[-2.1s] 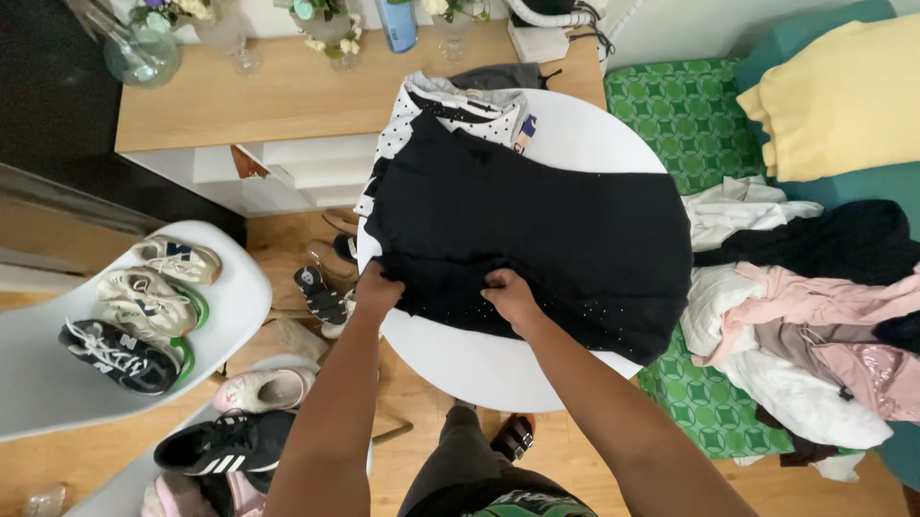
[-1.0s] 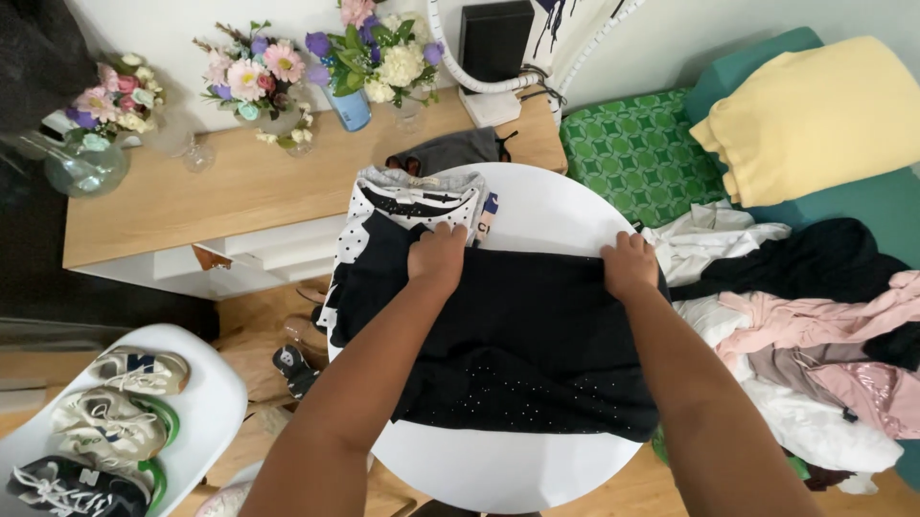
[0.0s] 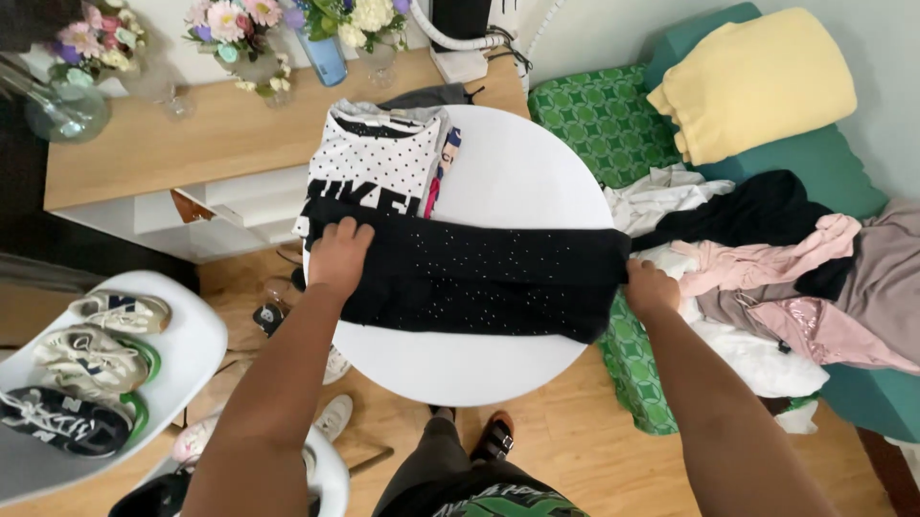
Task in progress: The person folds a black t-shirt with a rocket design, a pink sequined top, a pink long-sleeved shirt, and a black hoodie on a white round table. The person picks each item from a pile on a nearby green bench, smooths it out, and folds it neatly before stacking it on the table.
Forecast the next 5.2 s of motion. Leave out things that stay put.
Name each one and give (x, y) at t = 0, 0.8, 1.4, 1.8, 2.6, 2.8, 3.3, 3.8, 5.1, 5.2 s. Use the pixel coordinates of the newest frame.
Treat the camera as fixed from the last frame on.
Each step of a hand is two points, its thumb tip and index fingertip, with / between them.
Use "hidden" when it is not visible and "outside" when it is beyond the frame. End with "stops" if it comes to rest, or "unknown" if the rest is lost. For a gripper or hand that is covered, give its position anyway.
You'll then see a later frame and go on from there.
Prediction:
black t-shirt with rocket design: (471, 276) (457, 283) (492, 319) (609, 354) (497, 338) (475, 324) (458, 311) (457, 318) (182, 214) (164, 173)
left hand: (356, 246)/(364, 237) (444, 309)/(450, 281) (495, 343)/(486, 292) (566, 366)/(560, 302) (426, 286)/(444, 300) (435, 303)/(438, 293) (423, 308)/(421, 259) (423, 308)/(425, 295) (231, 244)/(259, 213) (220, 243)/(231, 209)
right hand: (630, 284)/(633, 269) (594, 277)/(577, 286) (643, 317)/(628, 314) (778, 344)/(761, 319) (445, 333)/(465, 284) (436, 339)/(437, 311) (523, 341)/(549, 320) (536, 329)/(548, 329) (390, 188)/(384, 167) (361, 140)/(351, 116)

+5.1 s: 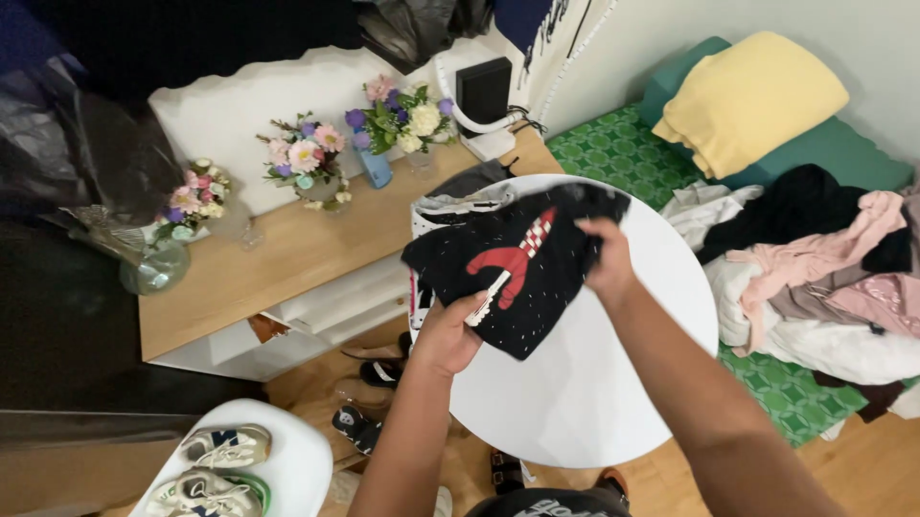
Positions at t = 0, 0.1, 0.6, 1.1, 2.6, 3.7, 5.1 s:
black t-shirt with rocket design: (515, 264) (501, 237) (470, 262) (459, 263) (355, 255) stops
pink sequined top: (880, 304) (880, 304) (880, 304) (880, 304) (880, 304) (907, 321) (909, 307)
left hand: (487, 295)/(494, 266) (468, 298)/(464, 269) (468, 312)/(463, 302) (488, 319)/(494, 316) outside outside outside
right hand: (584, 222)/(564, 207) (558, 187)/(536, 171) (499, 254)/(497, 241) (492, 281)/(509, 262) outside outside outside

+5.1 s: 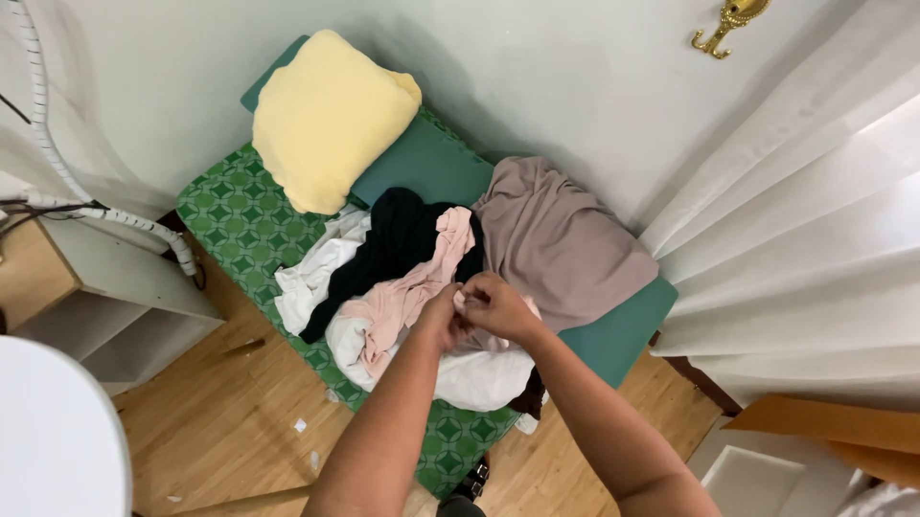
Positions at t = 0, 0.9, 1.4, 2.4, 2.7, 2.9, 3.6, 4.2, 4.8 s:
pink sequined top: (492, 319) (420, 370) (431, 364) (391, 371) (397, 350) (353, 372) (294, 423) (294, 429) (138, 470)
left hand: (456, 284)/(468, 294) (358, 380)/(357, 368) (399, 378)/(400, 376) (326, 358)/(338, 353) (296, 378)/(308, 377) (235, 399)/(247, 398) outside outside outside
right hand: (461, 308)/(464, 296) (428, 362)/(433, 358) (416, 379)/(428, 374) (310, 394)/(293, 377) (248, 440)/(240, 420) (209, 493)/(224, 463) (243, 508)/(246, 505) outside outside

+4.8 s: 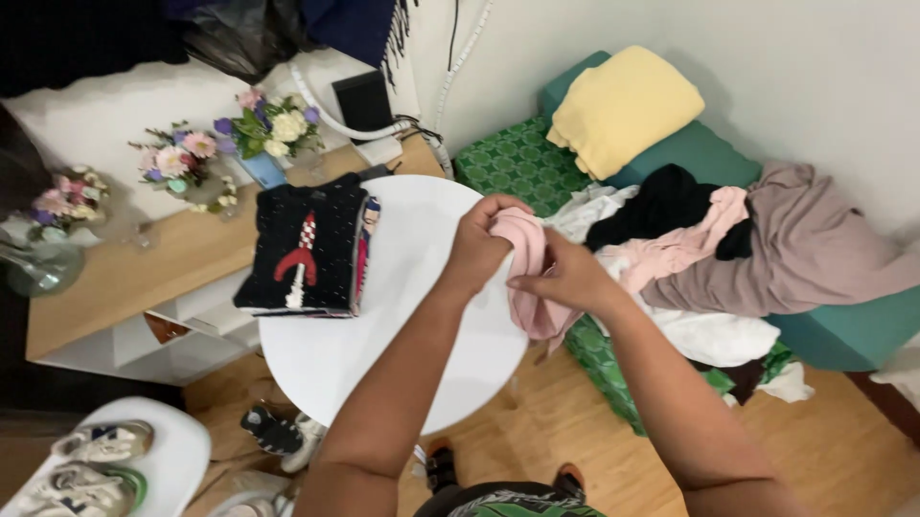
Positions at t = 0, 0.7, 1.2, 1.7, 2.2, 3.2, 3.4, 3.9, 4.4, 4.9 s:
pink sequined top: (535, 276) (459, 132) (464, 279) (475, 285) (454, 311) (470, 297) (471, 284) (479, 260) (459, 293) (464, 301)
left hand: (507, 238)/(518, 209) (408, 256)/(395, 234) (404, 321)/(427, 300) (402, 314)/(416, 309) (415, 322)/(418, 307) (428, 203)/(422, 197) (431, 174)/(424, 167) (396, 173)/(384, 164) (386, 258)/(386, 251) (414, 262)/(416, 253)
right hand: (527, 274)/(531, 224) (529, 53)/(509, 53) (574, 312)/(571, 297) (594, 327)/(592, 322) (534, 310)/(540, 291) (536, 286)/(534, 258) (546, 274)/(542, 264) (591, 228)/(595, 213) (599, 284)/(600, 277) (600, 303)/(601, 294)

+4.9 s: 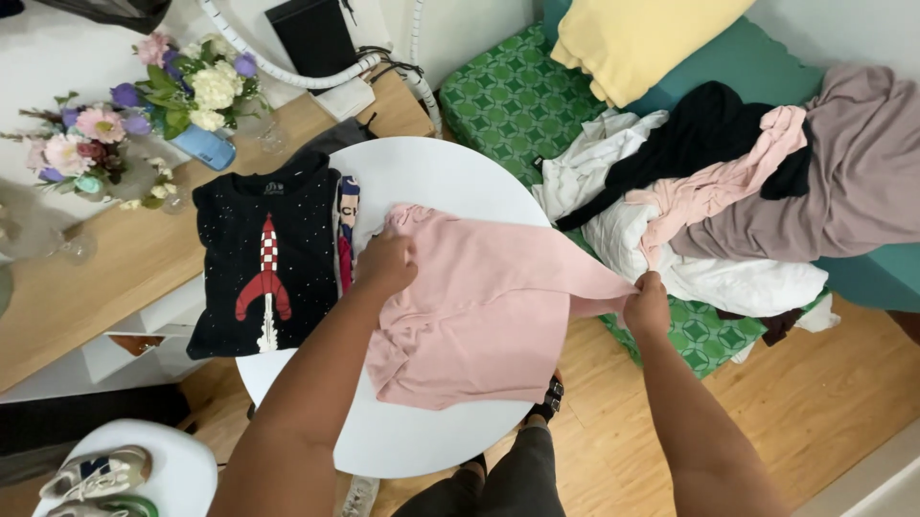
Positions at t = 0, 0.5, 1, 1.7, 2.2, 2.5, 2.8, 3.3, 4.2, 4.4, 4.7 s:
pink sequined top: (479, 306) (485, 302) (483, 291) (471, 261) (468, 252) (468, 259) (469, 255) (472, 252) (477, 259) (475, 256) (485, 241)
left hand: (414, 268)/(415, 255) (420, 212)/(424, 204) (401, 200)/(404, 196) (435, 232)/(426, 197) (405, 347)/(410, 319) (374, 355)/(395, 321) (380, 335)/(388, 324) (376, 322)/(384, 318) (379, 336)/(395, 331) (374, 321)/(379, 317) (395, 259)/(404, 250)
right hand: (642, 293)/(642, 282) (610, 267)/(604, 247) (586, 253)/(581, 243) (598, 235)/(596, 217) (578, 319)/(575, 300) (566, 343)/(579, 311) (567, 339)/(585, 312) (593, 333)/(604, 324) (653, 327)/(648, 322) (662, 312)/(656, 305) (675, 266)/(671, 259)

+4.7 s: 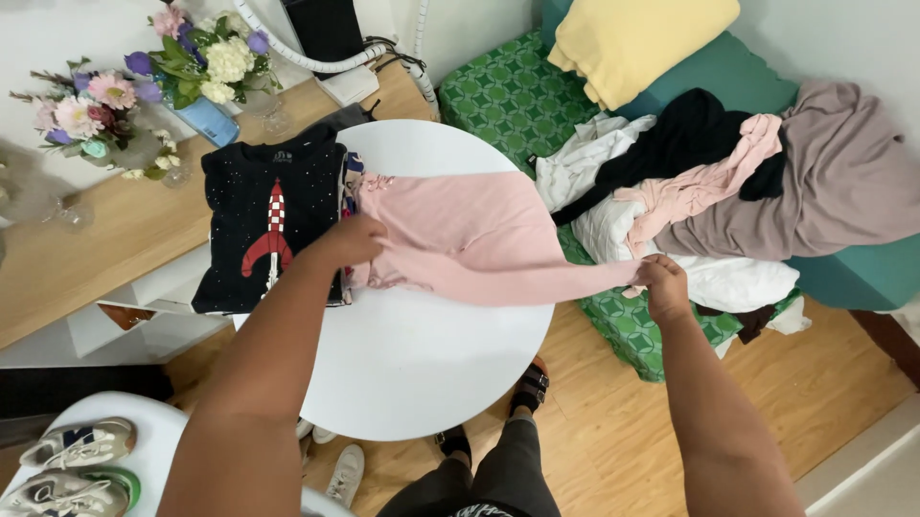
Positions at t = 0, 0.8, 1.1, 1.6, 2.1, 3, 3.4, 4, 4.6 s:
pink sequined top: (463, 241) (481, 235) (475, 236) (468, 239) (485, 237) (483, 268) (450, 279) (437, 273) (422, 272)
left hand: (376, 254)/(386, 247) (398, 205)/(394, 190) (486, 241)/(484, 219) (522, 235)/(492, 202) (517, 245)/(489, 206) (426, 301)/(403, 287) (387, 272)/(398, 267) (396, 301)/(353, 256) (458, 243)/(467, 256)
right hand: (640, 271)/(637, 264) (632, 230)/(630, 229) (617, 227)/(614, 228) (573, 241)/(563, 251) (604, 226)/(585, 229) (575, 205)/(585, 196) (397, 298)/(398, 275) (496, 269)/(522, 264) (442, 290)/(443, 263)

